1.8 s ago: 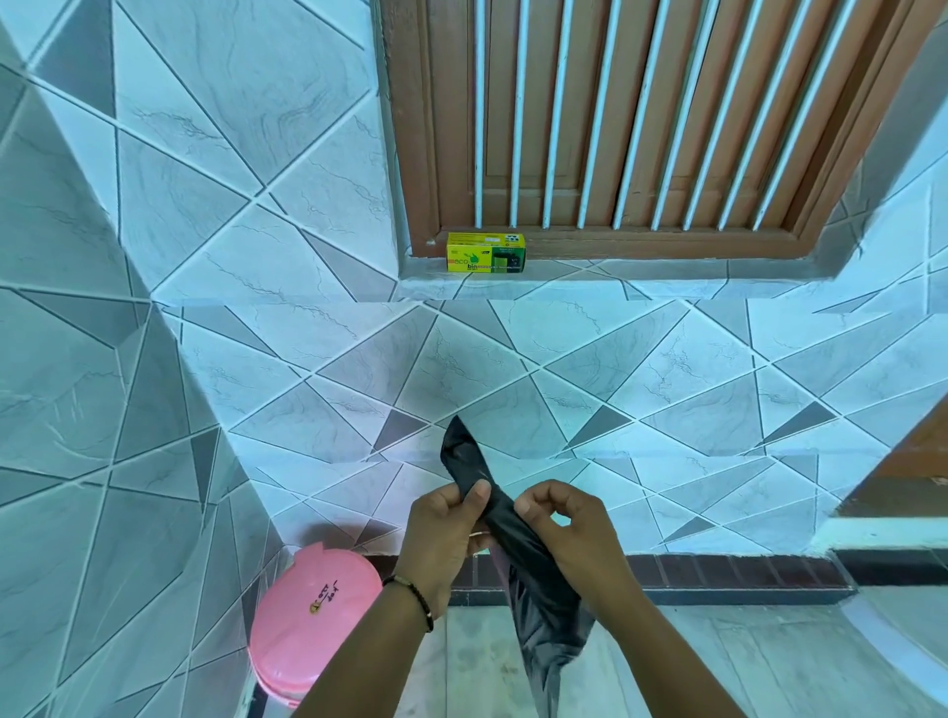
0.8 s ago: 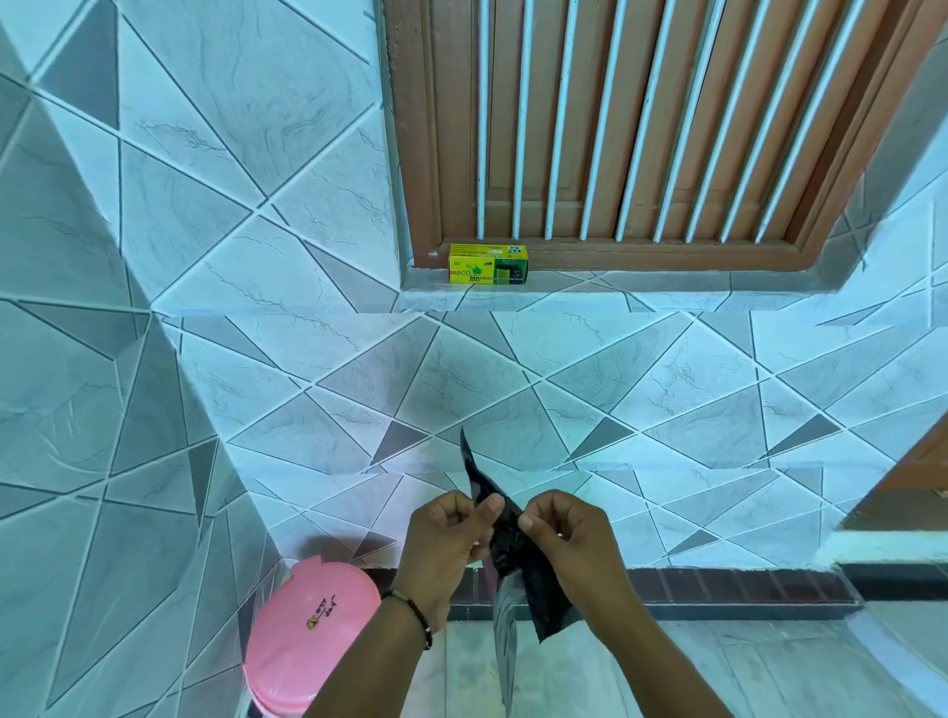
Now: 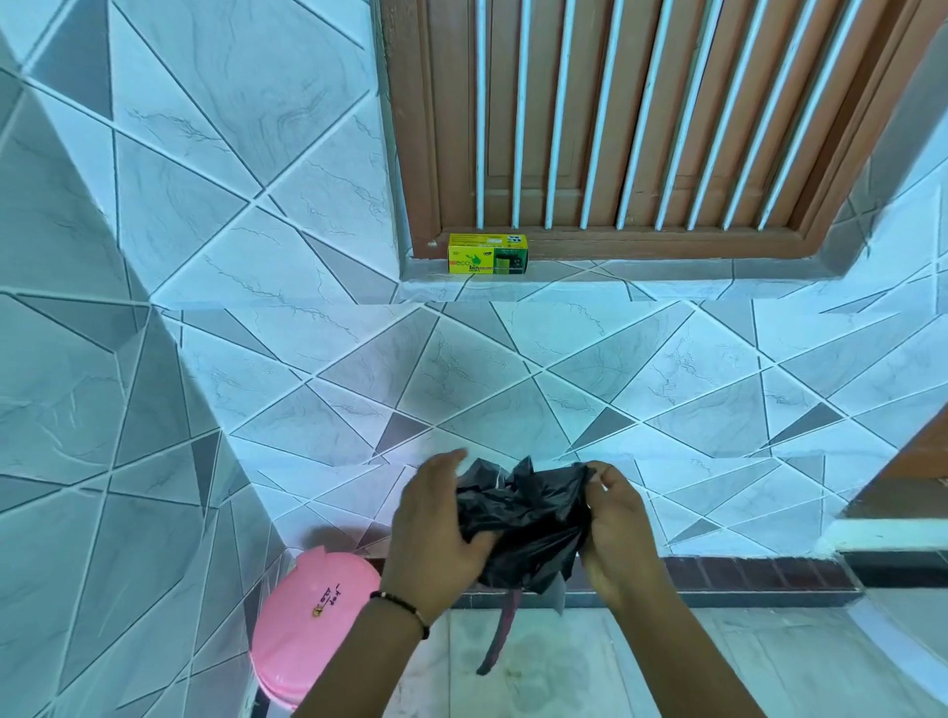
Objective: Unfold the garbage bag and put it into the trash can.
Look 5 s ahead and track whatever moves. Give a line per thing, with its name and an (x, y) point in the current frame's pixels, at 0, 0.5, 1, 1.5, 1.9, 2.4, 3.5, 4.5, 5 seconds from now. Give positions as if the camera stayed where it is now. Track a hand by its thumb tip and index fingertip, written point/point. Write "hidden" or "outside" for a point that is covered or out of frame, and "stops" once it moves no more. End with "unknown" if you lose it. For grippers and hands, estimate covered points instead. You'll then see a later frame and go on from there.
black garbage bag: (523, 521) (477, 534) (515, 496) (529, 497) (517, 503) (554, 490) (487, 507) hidden hidden
left hand: (487, 526)/(468, 454) (394, 481)/(420, 456) (356, 487)/(373, 475) (497, 488)/(459, 411) (417, 465)/(443, 448) (458, 521)/(481, 494) (338, 495)/(344, 480) unknown
right hand: (581, 470)/(570, 475) (525, 538)/(532, 527) (657, 485)/(618, 445) (589, 477)/(531, 425) (648, 481)/(603, 490) (695, 426)/(677, 418) (629, 500)/(610, 470) unknown

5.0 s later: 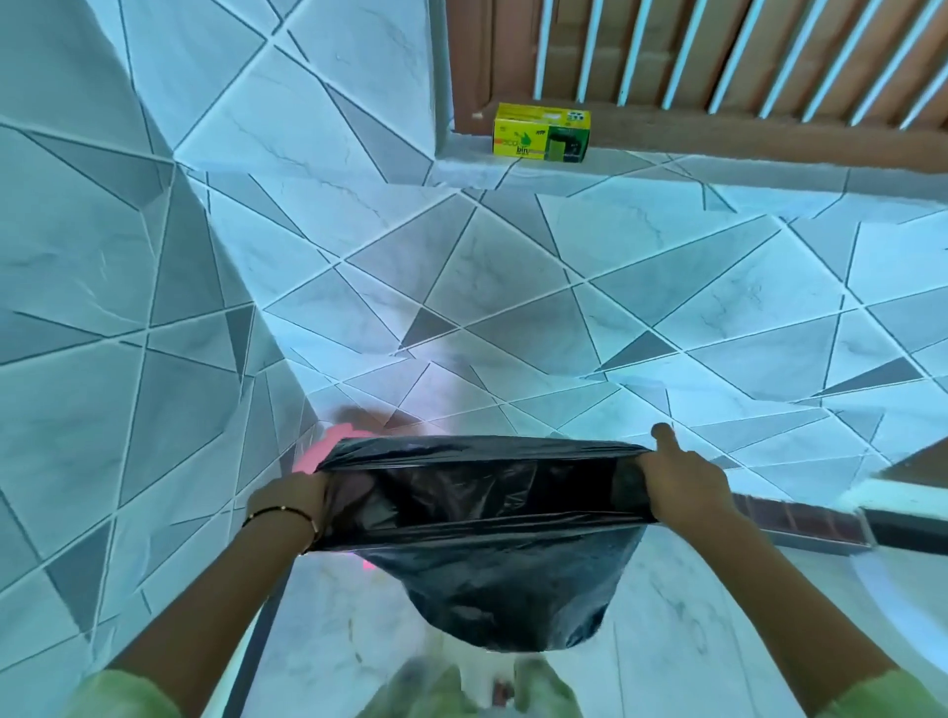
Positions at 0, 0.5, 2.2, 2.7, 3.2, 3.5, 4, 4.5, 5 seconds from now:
black garbage bag: hidden (363, 481) (279, 433) (307, 468) (324, 491) (320, 489) (335, 492) (342, 502) (340, 473)

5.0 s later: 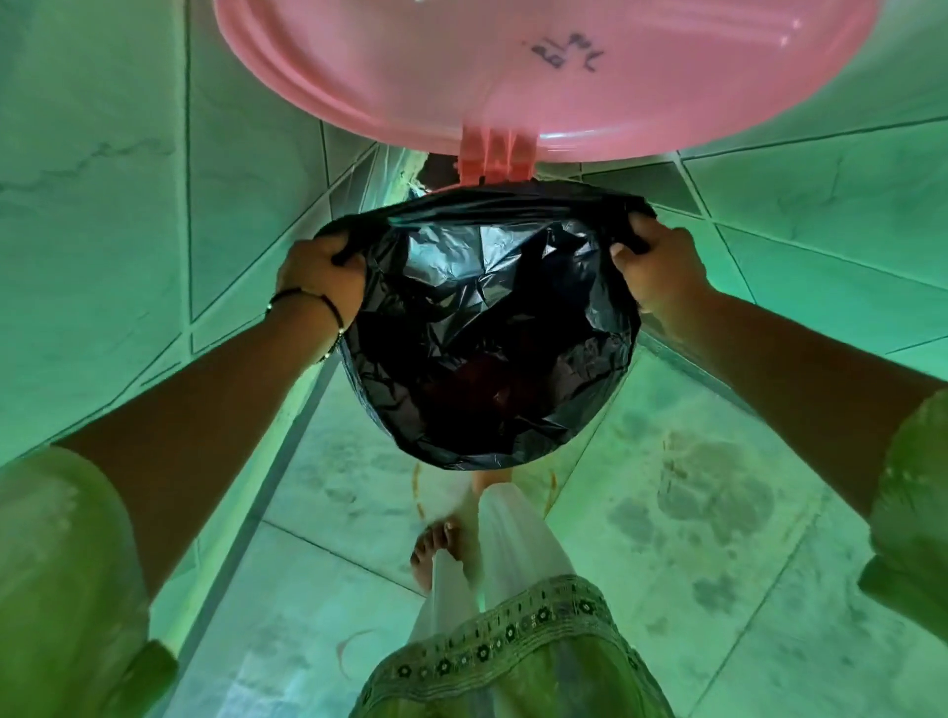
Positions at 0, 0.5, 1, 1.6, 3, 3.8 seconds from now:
black garbage bag: (489, 323) (486, 325) (473, 325) (471, 324) (474, 325) (481, 398)
pink trash can lid: (541, 52) (541, 52) (541, 52) (541, 52) (541, 52) (491, 149)
left hand: (360, 253)/(351, 238) (340, 298)/(340, 285) (331, 316)/(317, 305) (341, 401)/(331, 385) (315, 334)/(299, 344) (366, 193)/(412, 92)
right hand: (613, 242)/(628, 216) (620, 307)/(612, 281) (606, 385)/(597, 358) (613, 404)/(586, 371) (635, 316)/(614, 323) (629, 217)/(598, 44)

